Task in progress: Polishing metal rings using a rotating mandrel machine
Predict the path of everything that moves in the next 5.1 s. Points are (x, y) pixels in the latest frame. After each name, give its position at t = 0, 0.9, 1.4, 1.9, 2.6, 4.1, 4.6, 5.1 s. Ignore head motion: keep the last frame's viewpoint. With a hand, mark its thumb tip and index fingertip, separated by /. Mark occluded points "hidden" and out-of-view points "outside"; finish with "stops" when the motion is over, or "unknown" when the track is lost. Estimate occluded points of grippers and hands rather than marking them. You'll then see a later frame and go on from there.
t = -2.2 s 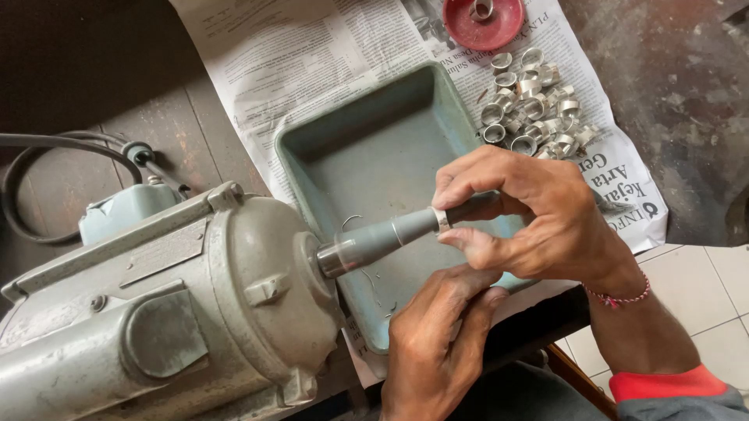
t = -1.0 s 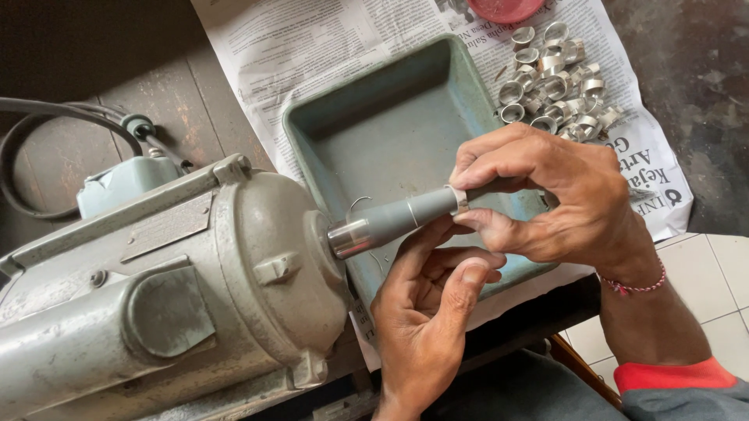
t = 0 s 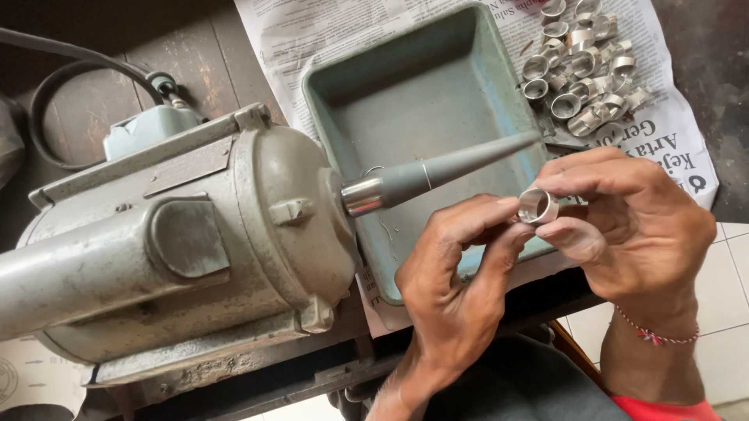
wide silver ring: (537, 207) (529, 206) (527, 202) (523, 205) hidden (493, 161) (485, 162) (482, 163)
left hand: (523, 228)/(510, 205) (506, 227)/(500, 203) (503, 223)/(501, 195) (528, 225)/(509, 193) (512, 243)/(520, 202) (492, 232)/(485, 206) stops
right hand: (547, 226)/(562, 184) (559, 196)/(561, 192) (544, 203)/(552, 190) (537, 202)/(538, 184) (545, 220)/(536, 181) (473, 168)/(494, 138) (471, 164)/(477, 143) (472, 176)/(470, 142)

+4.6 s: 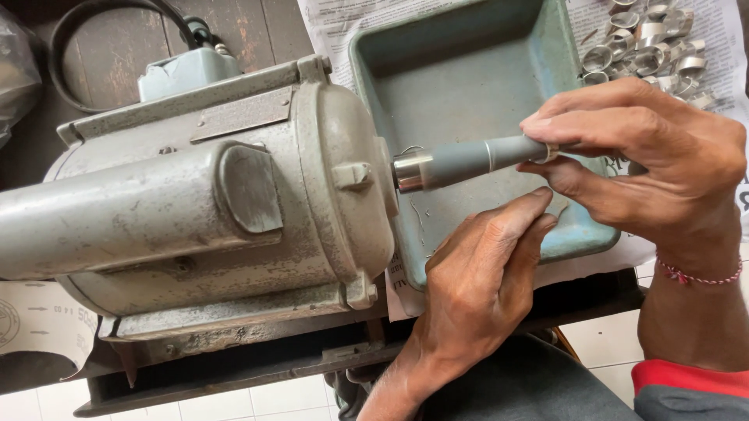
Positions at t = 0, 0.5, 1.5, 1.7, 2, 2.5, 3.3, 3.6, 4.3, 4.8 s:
wide silver ring: (548, 151) (545, 151) (536, 150) (539, 150) (544, 151) (540, 152) (536, 148) (536, 147) (603, 134) (586, 151)
right hand: (528, 151)/(544, 129) (530, 164)/(536, 127) (518, 170)/(518, 127) (520, 170)/(521, 126) (517, 167)/(538, 130) (519, 165)/(532, 131) (516, 171)/(518, 129) (515, 166)/(518, 133) (577, 157)/(608, 103) (604, 145)/(614, 132)

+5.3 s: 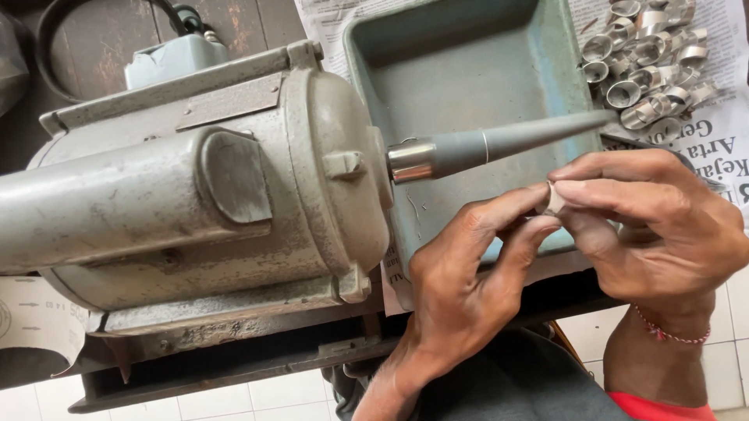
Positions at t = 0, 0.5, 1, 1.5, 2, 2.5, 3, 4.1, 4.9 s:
wide silver ring: (554, 198) (549, 205) (553, 191) (595, 187) (611, 146) (607, 127) (582, 133) (566, 138) (584, 133)
left hand: (549, 228)/(537, 189) (531, 225)/(532, 199) (528, 219)/(529, 190) (534, 224)/(535, 195) (536, 225)/(537, 199) (537, 227)/(538, 201) (537, 230)/(541, 204) stops
right hand: (561, 192)/(572, 187) (547, 228)/(564, 178) (546, 199)/(579, 165) (582, 208)/(615, 164) (607, 155)/(631, 124) (594, 141)/(630, 111) (566, 144)/(598, 110) (552, 147)/(581, 112) (572, 142)/(595, 114)

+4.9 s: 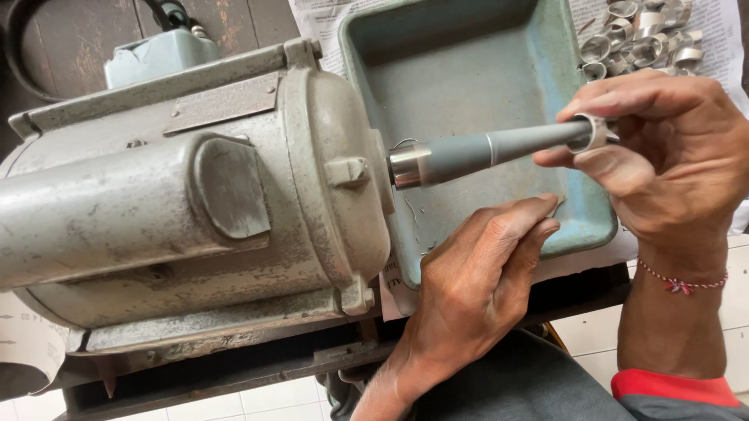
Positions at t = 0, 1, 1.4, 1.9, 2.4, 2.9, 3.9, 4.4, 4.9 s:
wide silver ring: (589, 133) (573, 132) (567, 130) (574, 132) (575, 142) (580, 143) (592, 137) (578, 137) (644, 135)
left hand: (547, 230)/(553, 207) (549, 228)/(551, 207) (549, 226)/(551, 205) (547, 223)/(550, 202) (548, 223)/(547, 197) (547, 223)/(546, 198) (549, 223)/(548, 195) stops
right hand: (576, 141)/(600, 114) (558, 147)/(604, 119) (550, 146)/(591, 125) (557, 142)/(597, 111) (553, 151)/(588, 125) (561, 151)/(580, 122) (576, 149)/(597, 121) (561, 142)/(594, 119) (643, 151)/(664, 110)

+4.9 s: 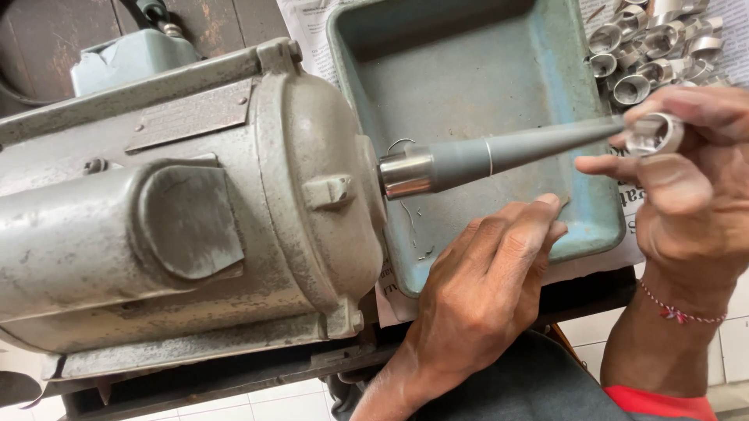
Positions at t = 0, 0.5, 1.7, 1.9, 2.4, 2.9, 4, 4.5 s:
wide silver ring: (654, 134) (583, 203) (576, 210) (569, 210) (569, 217) (558, 218) (575, 203) (631, 150)
left hand: (546, 233)/(553, 204) (553, 242)/(550, 203) (551, 238)/(546, 207) (546, 231)/(547, 202) (551, 236)/(553, 206) (531, 225)/(537, 199) (540, 231)/(541, 200) (545, 238)/(549, 207)
right hand: (653, 152)/(677, 108) (578, 217)/(625, 182) (566, 219)/(611, 193) (563, 218)/(604, 189) (560, 227)/(593, 195) (576, 217)/(586, 203) (574, 212)/(598, 175) (613, 164)/(656, 133)

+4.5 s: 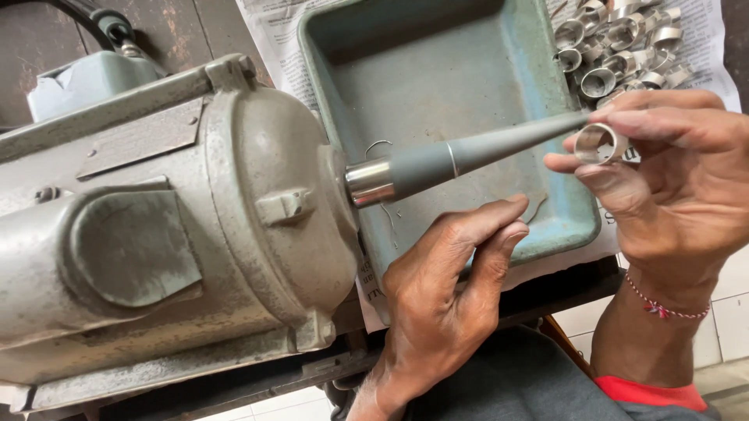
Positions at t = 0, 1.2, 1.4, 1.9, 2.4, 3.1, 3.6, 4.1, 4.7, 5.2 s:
wide silver ring: (599, 144) (544, 139) (535, 143) (536, 143) (532, 143) (537, 148) (538, 145) stops
left hand: (516, 236)/(519, 205) (522, 234)/(523, 209) (521, 232)/(523, 207) (521, 233)/(522, 205) (522, 234)/(524, 206) (523, 229)/(521, 204) (521, 225)/(519, 203) (517, 224)/(516, 199) (517, 222)/(513, 193) (521, 225)/(516, 189)
right hand: (583, 159)/(622, 126) (529, 165)/(571, 124) (523, 160)/(549, 122) (523, 161)/(548, 126) (523, 154)/(543, 130) (525, 161)/(547, 130) (524, 156)/(554, 135) (525, 162)/(555, 120) (524, 156)/(558, 130) (527, 154)/(556, 129)

